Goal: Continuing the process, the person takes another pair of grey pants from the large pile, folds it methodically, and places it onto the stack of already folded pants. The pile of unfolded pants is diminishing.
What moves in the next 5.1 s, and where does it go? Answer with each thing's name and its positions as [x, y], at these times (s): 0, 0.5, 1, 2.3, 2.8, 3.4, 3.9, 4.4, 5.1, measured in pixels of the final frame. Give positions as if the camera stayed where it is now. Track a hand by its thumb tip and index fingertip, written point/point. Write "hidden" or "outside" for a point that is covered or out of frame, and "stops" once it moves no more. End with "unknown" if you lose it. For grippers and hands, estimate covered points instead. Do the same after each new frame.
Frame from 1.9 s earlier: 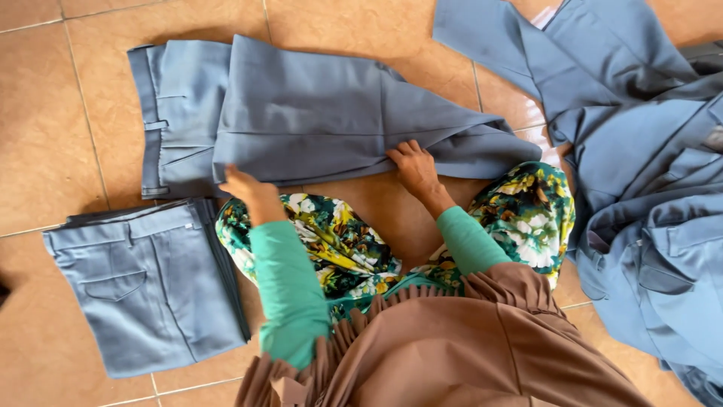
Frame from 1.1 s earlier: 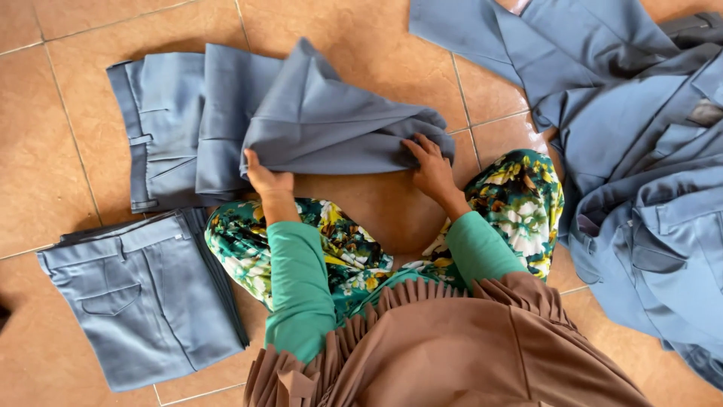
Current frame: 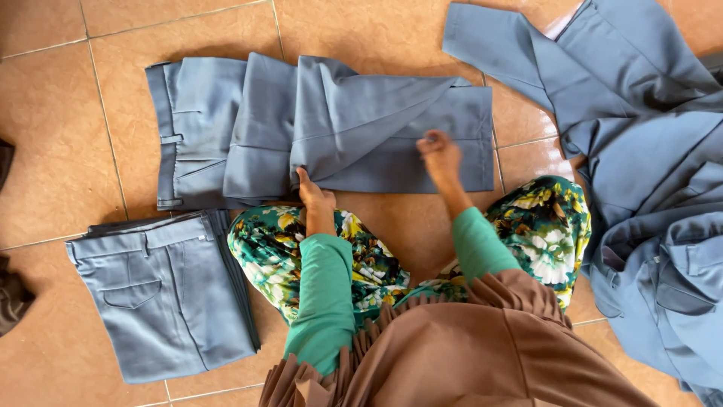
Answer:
grey-blue pants with curved pocket stitching: [322, 133] [315, 132] [321, 128] [319, 127] [403, 130] [326, 131] [328, 129] [441, 126] [384, 130]
left hand: [294, 167]/[307, 179] [295, 165]/[310, 177] [284, 164]/[301, 168] [288, 159]/[302, 166] [406, 187]/[413, 208] [334, 142]/[335, 150] [338, 169]/[330, 150] [449, 165]/[445, 147] [328, 177]/[321, 171]
right hand: [423, 140]/[429, 133] [419, 74]/[390, 69] [488, 125]/[499, 119] [460, 150]/[478, 133] [647, 79]/[658, 47] [435, 123]/[440, 98] [464, 140]/[472, 126] [520, 79]/[537, 35] [449, 162]/[458, 137]

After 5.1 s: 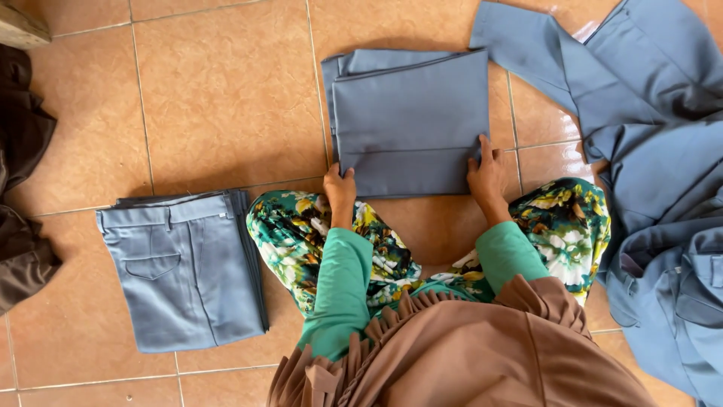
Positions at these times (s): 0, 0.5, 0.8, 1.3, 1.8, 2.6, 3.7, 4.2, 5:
grey-blue pants with curved pocket stitching: [409, 124] [410, 119] [414, 121] [413, 122] [412, 95] [393, 139] [184, 283] stops
left hand: [350, 168]/[343, 162] [381, 156]/[367, 136] [362, 160]/[334, 143] [374, 136]/[351, 131] [444, 100]/[449, 115] [379, 185]/[359, 174] [221, 345]/[196, 364] [196, 269]/[161, 275] [285, 170]/[252, 159]
right hand: [472, 159]/[482, 135] [402, 172]/[404, 147] [454, 153]/[465, 127] [442, 192]/[438, 152] [436, 170]/[426, 170] [477, 119]/[472, 125] [224, 222]/[226, 192] [201, 234]/[179, 212] [308, 161]/[307, 126]

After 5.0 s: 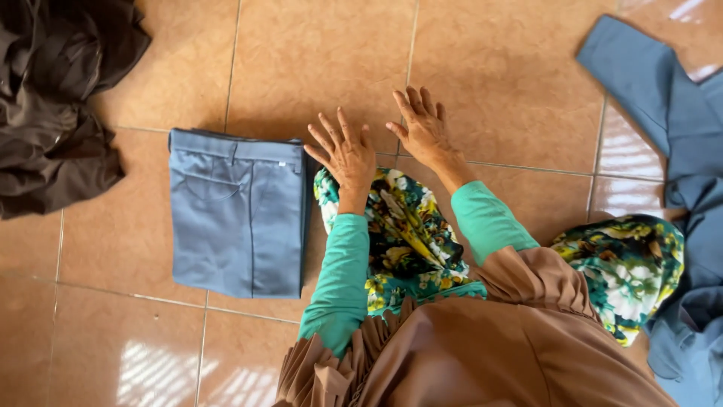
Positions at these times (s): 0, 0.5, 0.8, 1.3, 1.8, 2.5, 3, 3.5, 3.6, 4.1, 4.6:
grey-blue pants with flap pocket: [691, 350] [691, 350] [691, 350] [691, 350] outside outside outside outside outside outside outside
left hand: [364, 126]/[337, 108] [497, 130]/[479, 103] [577, 149]/[573, 114] outside [669, 210]/[688, 197] outside outside outside outside outside outside
right hand: [387, 123]/[395, 90] [512, 137]/[539, 111] [608, 158]/[643, 138] outside outside outside outside outside outside outside outside

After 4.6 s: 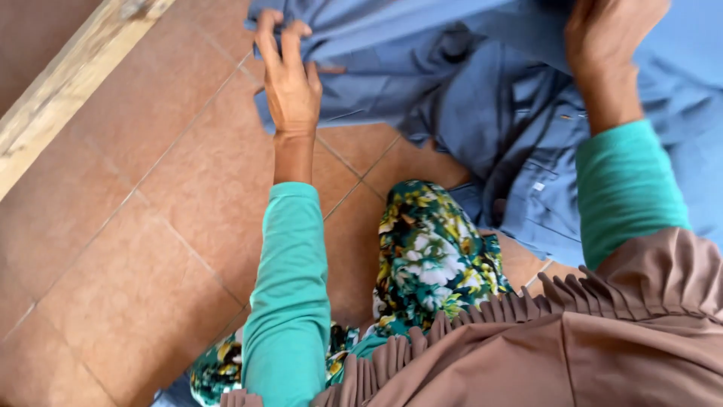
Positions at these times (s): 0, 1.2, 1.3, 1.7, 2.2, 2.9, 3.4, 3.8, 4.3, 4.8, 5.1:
grey-blue pants with flap pocket: [463, 17] [282, 192] [278, 196] [269, 205] [236, 251] [227, 248] [237, 250] [238, 253] stops
left hand: [306, 74]/[312, 38] [208, 292]/[214, 313] [215, 275]/[253, 287] [200, 294]/[217, 292] [228, 295]/[209, 309] [284, 257]/[262, 243] [297, 260]/[299, 251] [292, 264]/[289, 260] [283, 276]/[282, 271] [291, 286]/[289, 279] [277, 275]/[259, 267]
right hand: outside/[571, 11] [248, 264]/[252, 262] [245, 269]/[249, 268] [286, 243]/[286, 244] [286, 250]/[289, 253] [339, 191]/[338, 169] [270, 244]/[253, 215] [289, 178]/[283, 153] [371, 158]/[391, 150] [372, 175]/[386, 156] [360, 179]/[364, 159]

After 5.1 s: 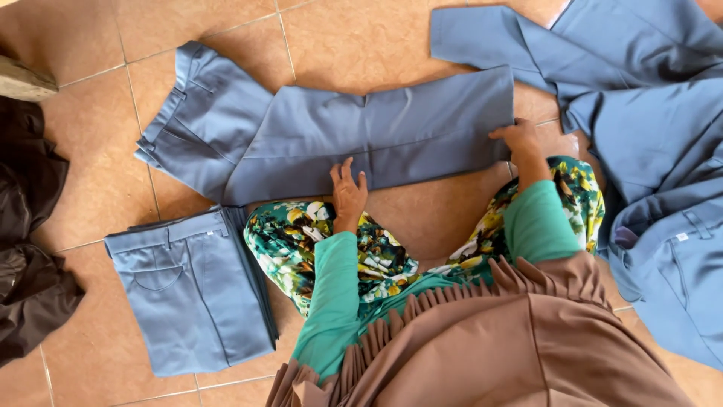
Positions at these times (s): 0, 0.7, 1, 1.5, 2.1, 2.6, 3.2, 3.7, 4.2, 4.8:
grey-blue pants with flap pocket: [333, 138] [420, 115] [353, 119] [343, 128] [437, 116] [407, 131] [410, 135] [398, 140] [351, 119] [388, 116]
left hand: [360, 175]/[351, 157] [458, 167]/[460, 155] [369, 126]/[386, 128] [349, 162]/[334, 143] [461, 169]/[460, 145] [347, 149]/[351, 159] [373, 183]/[339, 174] [367, 167]/[359, 170] [362, 92]/[325, 76] [406, 175]/[404, 201]
right hand: [491, 133]/[505, 118] [614, 38]/[629, 8] [416, 107]/[420, 64] [467, 145]/[483, 128] [533, 77]/[540, 39] [403, 148]/[408, 126] [459, 155]/[461, 128] [430, 211]/[438, 152] [416, 181]/[420, 161] [429, 173]/[438, 156]

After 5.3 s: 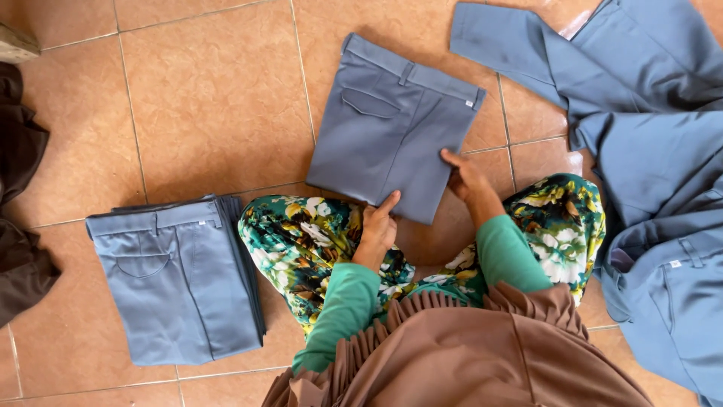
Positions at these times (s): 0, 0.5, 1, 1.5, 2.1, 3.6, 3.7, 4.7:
grey-blue pants with flap pocket: [395, 130] [377, 145] [145, 253] [178, 285] [173, 284] [173, 284] [173, 284] hidden
grey-blue pants with white tag: [678, 308] [678, 308] [678, 308] [678, 308] [678, 308] [678, 308] [678, 308] outside
left hand: [403, 189]/[387, 188] [354, 200]/[349, 183] [154, 332]/[146, 316] [217, 347]/[195, 354] [191, 253]/[161, 244] [465, 155]/[461, 129] [484, 155]/[481, 128] [685, 254]/[670, 235]
right hand: [436, 145]/[441, 145] [448, 90]/[456, 86] [187, 146]/[185, 122] [226, 229]/[227, 204] [204, 233]/[184, 208] [480, 150]/[502, 127] [501, 150]/[524, 129] outside

